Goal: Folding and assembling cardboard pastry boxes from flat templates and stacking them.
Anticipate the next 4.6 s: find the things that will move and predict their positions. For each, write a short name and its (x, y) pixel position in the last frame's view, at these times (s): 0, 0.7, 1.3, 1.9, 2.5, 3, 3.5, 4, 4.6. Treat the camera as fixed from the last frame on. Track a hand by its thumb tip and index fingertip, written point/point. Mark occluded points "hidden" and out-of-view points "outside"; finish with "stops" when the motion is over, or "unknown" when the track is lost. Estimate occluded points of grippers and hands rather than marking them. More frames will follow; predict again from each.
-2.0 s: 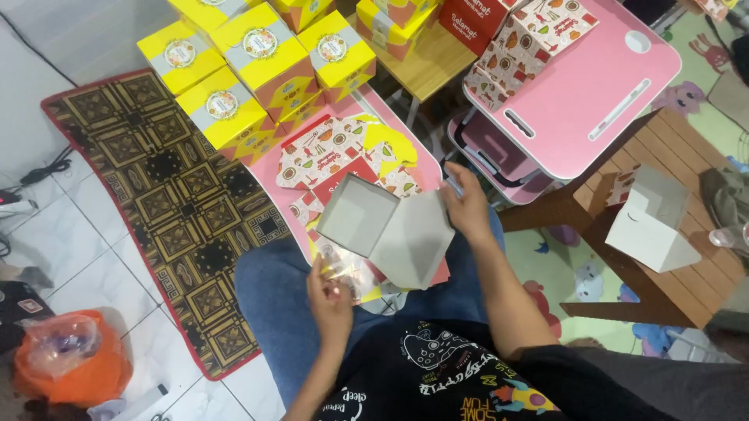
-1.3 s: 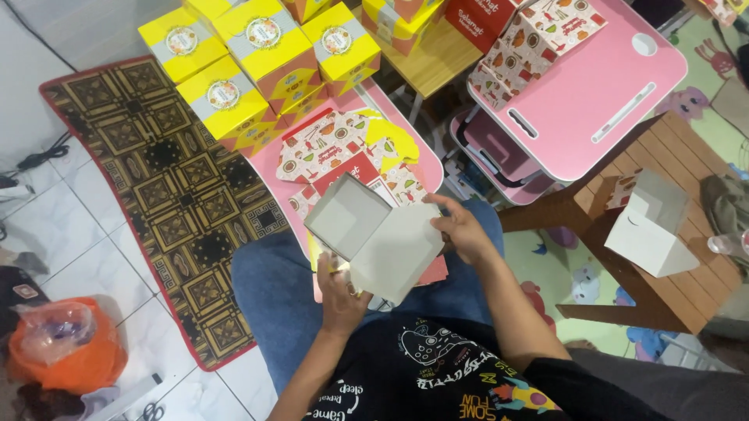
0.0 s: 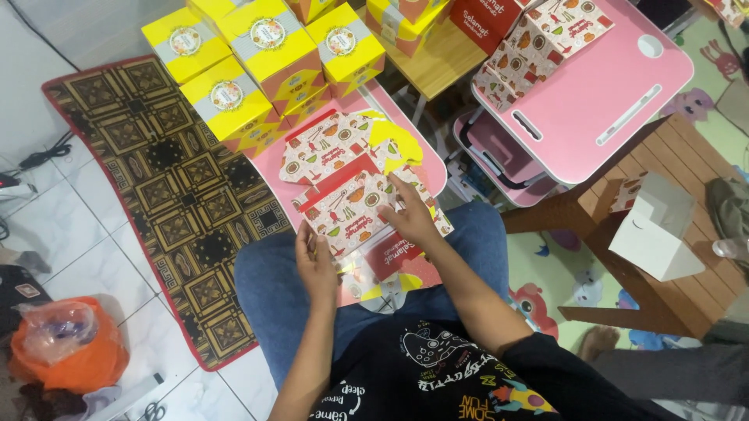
red and white patterned pastry box: (351, 215) (354, 217) (356, 218) (358, 219) (360, 219) (361, 217) (361, 217) (358, 218) (361, 233)
left hand: (323, 240)/(303, 222) (331, 234)/(314, 215) (326, 234)/(318, 223) (335, 243)/(323, 228) (329, 224)/(314, 204) (327, 222)/(315, 204) (332, 224)/(315, 203) (315, 231)/(315, 205) (306, 231)/(318, 205)
right hand: (378, 207)/(391, 175) (372, 219)/(384, 193) (386, 202)/(381, 205) (391, 225)/(386, 211) (393, 201)/(390, 195) (393, 202)/(391, 184) (392, 202)/(394, 178) (382, 210)/(386, 183) (376, 228)/(378, 200)

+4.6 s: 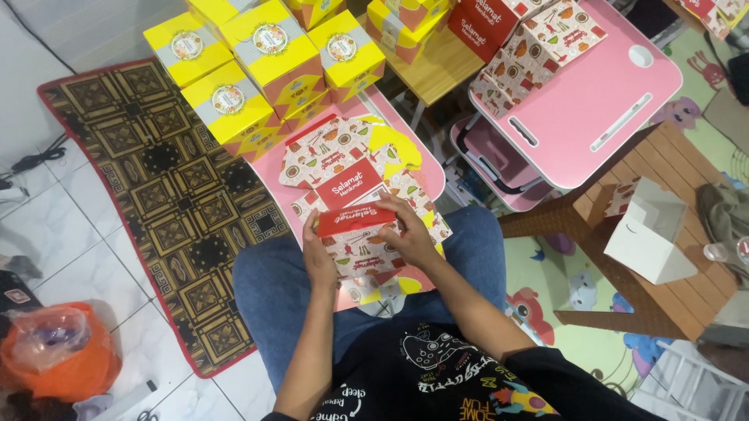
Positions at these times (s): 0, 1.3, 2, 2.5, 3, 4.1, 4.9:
red and white patterned pastry box: (360, 237) (474, 132) (494, 46) (461, 62) (446, 57) (440, 55) (437, 56)
left hand: (306, 235)/(318, 209) (385, 229)/(365, 208) (389, 238)/(368, 213) (391, 237)/(368, 212) (391, 237)/(372, 212) (391, 239)/(370, 213) (347, 239)/(337, 223)
right hand: (375, 232)/(377, 205) (478, 160)/(480, 158) (499, 67)/(507, 72) (470, 76)/(472, 80) (459, 71)/(460, 77) (456, 80)/(464, 73) (416, 227)/(418, 210)

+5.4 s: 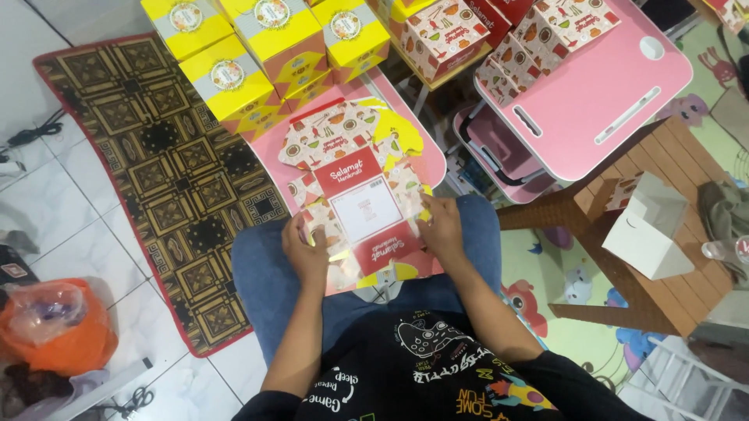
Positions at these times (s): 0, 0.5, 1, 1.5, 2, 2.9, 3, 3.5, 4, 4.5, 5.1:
red and white flat box template: (360, 196) (364, 197) (373, 192) (401, 196) (399, 201) (357, 195) (357, 196) (355, 195) (354, 200) (350, 214) (351, 213)
left hand: (324, 228)/(301, 213) (315, 229)/(312, 226) (313, 228)/(308, 225) (307, 225)/(335, 211) (357, 231)/(353, 226) (353, 264)/(348, 254) (352, 262)/(348, 253) (356, 259)/(359, 234) (365, 248)/(363, 244) (361, 232)/(359, 225) (369, 249)/(378, 239)
right hand: (417, 223)/(421, 196) (427, 222)/(430, 206) (436, 232)/(436, 195) (408, 281)/(379, 282) (395, 287)/(370, 282) (386, 269)/(371, 238) (388, 264)/(372, 239) (394, 261)/(377, 238) (389, 266)/(371, 236) (397, 245)/(394, 236) (407, 241)/(398, 222)

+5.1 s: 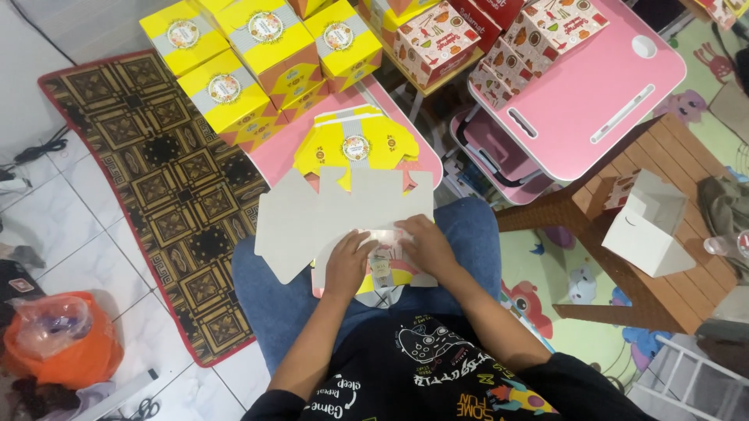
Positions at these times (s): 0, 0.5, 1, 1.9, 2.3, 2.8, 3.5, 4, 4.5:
red and white flat box template: (348, 218) (346, 218) (331, 223) (326, 222) stops
left hand: (366, 253)/(375, 243) (381, 247)/(381, 231) (360, 241)/(365, 224) (387, 238)/(372, 229) (386, 239)/(370, 211) (386, 237)/(369, 205) (386, 235)/(369, 205) (388, 236)/(370, 204) (387, 238)/(363, 203)
right hand: (404, 244)/(394, 225) (430, 265)/(428, 243) (412, 279)/(403, 247) (401, 232)/(406, 227) (400, 232)/(402, 204) (396, 182)/(400, 155) (389, 176)/(400, 146) (390, 195)/(395, 196) (365, 185)/(363, 164)

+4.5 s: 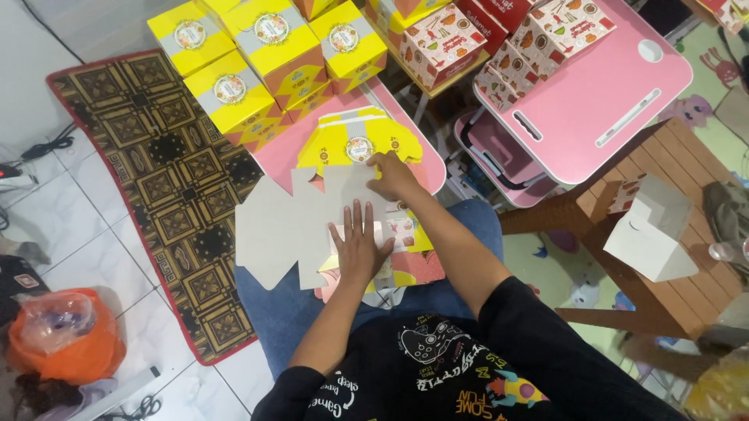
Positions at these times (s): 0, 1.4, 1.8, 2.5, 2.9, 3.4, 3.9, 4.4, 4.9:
red and white flat box template: (326, 225) (325, 228) (327, 225) (327, 222) (298, 216) (350, 189) (353, 194) (355, 198) (355, 202)
left hand: (392, 239)/(368, 204) (392, 244)/(368, 214) (391, 249)/(369, 211) (378, 250)/(369, 224) (377, 242)/(344, 216) (394, 244)/(386, 213) (387, 244)/(391, 221) (352, 231)/(343, 216) (354, 205)/(329, 183)
right hand: (371, 186)/(369, 166) (362, 205)/(358, 201) (374, 228)/(371, 216) (382, 221)/(381, 203) (363, 226)/(359, 216) (392, 223)/(394, 209) (388, 200)/(408, 171) (368, 207)/(369, 188) (367, 208)/(364, 184)

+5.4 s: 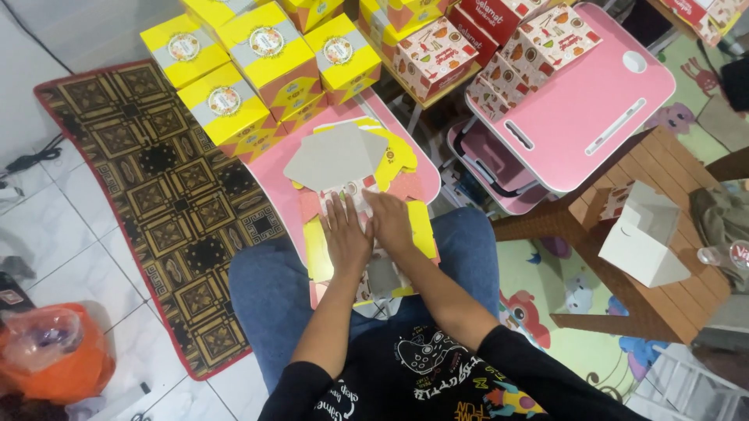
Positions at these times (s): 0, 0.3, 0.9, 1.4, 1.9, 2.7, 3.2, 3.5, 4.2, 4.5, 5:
left hand: (371, 219)/(347, 197) (371, 220)/(346, 197) (365, 224)/(349, 198) (326, 196)/(294, 191) (338, 193)/(324, 177) (349, 185)/(334, 171) (360, 191)/(337, 172) stops
right hand: (370, 210)/(361, 190) (368, 188)/(375, 161) (346, 193)/(359, 164) (344, 200)/(359, 167) (347, 201)/(360, 166) (357, 196)/(372, 176) (367, 172)/(369, 165) (365, 164)/(368, 158) (364, 162)/(349, 141) (358, 160)/(339, 144) (362, 150)/(349, 139)

